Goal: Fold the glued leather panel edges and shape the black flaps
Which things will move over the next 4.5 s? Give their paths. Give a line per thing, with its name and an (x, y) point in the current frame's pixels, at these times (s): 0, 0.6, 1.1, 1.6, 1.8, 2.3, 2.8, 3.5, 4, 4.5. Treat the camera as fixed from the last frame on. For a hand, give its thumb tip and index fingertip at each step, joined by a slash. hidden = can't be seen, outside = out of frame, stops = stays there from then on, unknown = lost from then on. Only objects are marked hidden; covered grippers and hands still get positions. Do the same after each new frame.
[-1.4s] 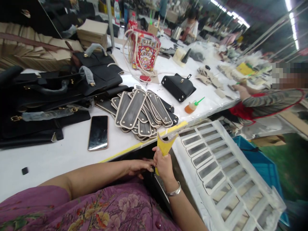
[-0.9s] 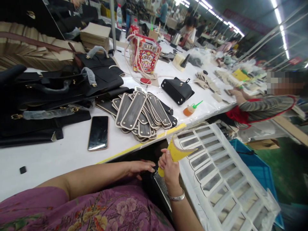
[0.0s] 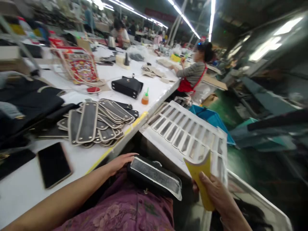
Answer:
yellow plastic scraper: (202, 180) (194, 219) (196, 210) (195, 206) (193, 206) (194, 208) (193, 209) (190, 207) (185, 203) (178, 198)
black handbag with wrapped handle: (155, 178) (158, 178) (158, 174) (160, 173) (158, 172) (157, 174) (157, 175) (155, 172) stops
left hand: (136, 158)/(139, 155) (177, 215)/(184, 179) (178, 202)/(185, 174) (182, 209)/(188, 178) (183, 213)/(188, 179) (177, 201)/(187, 181) (177, 193)/(189, 180) (174, 199)/(188, 183) (179, 210)/(187, 179) (171, 206)/(179, 172)
right hand: (198, 171)/(194, 177) (192, 211)/(188, 215) (193, 204)/(190, 210) (191, 202)/(190, 208) (190, 201)/(188, 206) (190, 200)/(190, 210) (189, 202)/(188, 212) (187, 198)/(185, 209) (183, 196)/(177, 204) (180, 194)/(172, 196)

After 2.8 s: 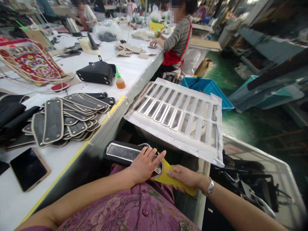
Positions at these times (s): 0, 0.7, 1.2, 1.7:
yellow plastic scraper: (172, 178) (169, 176) (164, 174) (156, 171)
left hand: (156, 166)/(166, 152) (154, 172)/(165, 155) (156, 182)/(164, 151) (149, 179)/(154, 146)
right hand: (166, 172)/(169, 181) (164, 169)/(165, 180) (160, 168)/(158, 176) (155, 167)/(152, 170)

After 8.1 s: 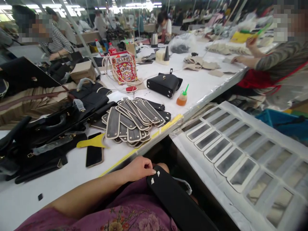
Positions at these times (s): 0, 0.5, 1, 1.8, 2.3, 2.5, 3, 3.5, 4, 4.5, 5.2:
black handbag with wrapped handle: (179, 189) (179, 193) (182, 194) (195, 211) (196, 212) (195, 209) (193, 201) (193, 199) (189, 201) (189, 211) (187, 209)
black leather base panel with four studs: (177, 202) (179, 208) (179, 208) (183, 214) (185, 216) (184, 218) (184, 213) (185, 211) (181, 212) (183, 214) (183, 210)
left hand: (155, 172)/(151, 173) (155, 171)/(151, 173) (153, 173)/(150, 171) outside outside outside outside outside outside outside/(203, 217) outside/(199, 203)

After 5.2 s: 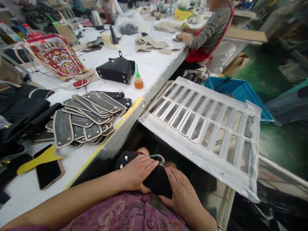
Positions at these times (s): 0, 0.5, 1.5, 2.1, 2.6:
black handbag with wrapped handle: (152, 171) (149, 176) (136, 173) (141, 178) (143, 176)
black leather base panel with four studs: (150, 175) (148, 176) (136, 172) (141, 173) (143, 172)
left hand: (150, 191)/(159, 162) (151, 193)/(156, 165) (134, 180)/(141, 154) (140, 156)/(137, 154) (141, 153)/(138, 154)
right hand: (163, 194)/(164, 170) (152, 194)/(158, 167) (132, 182)/(142, 156) (154, 166)/(160, 173) (153, 160)/(157, 163)

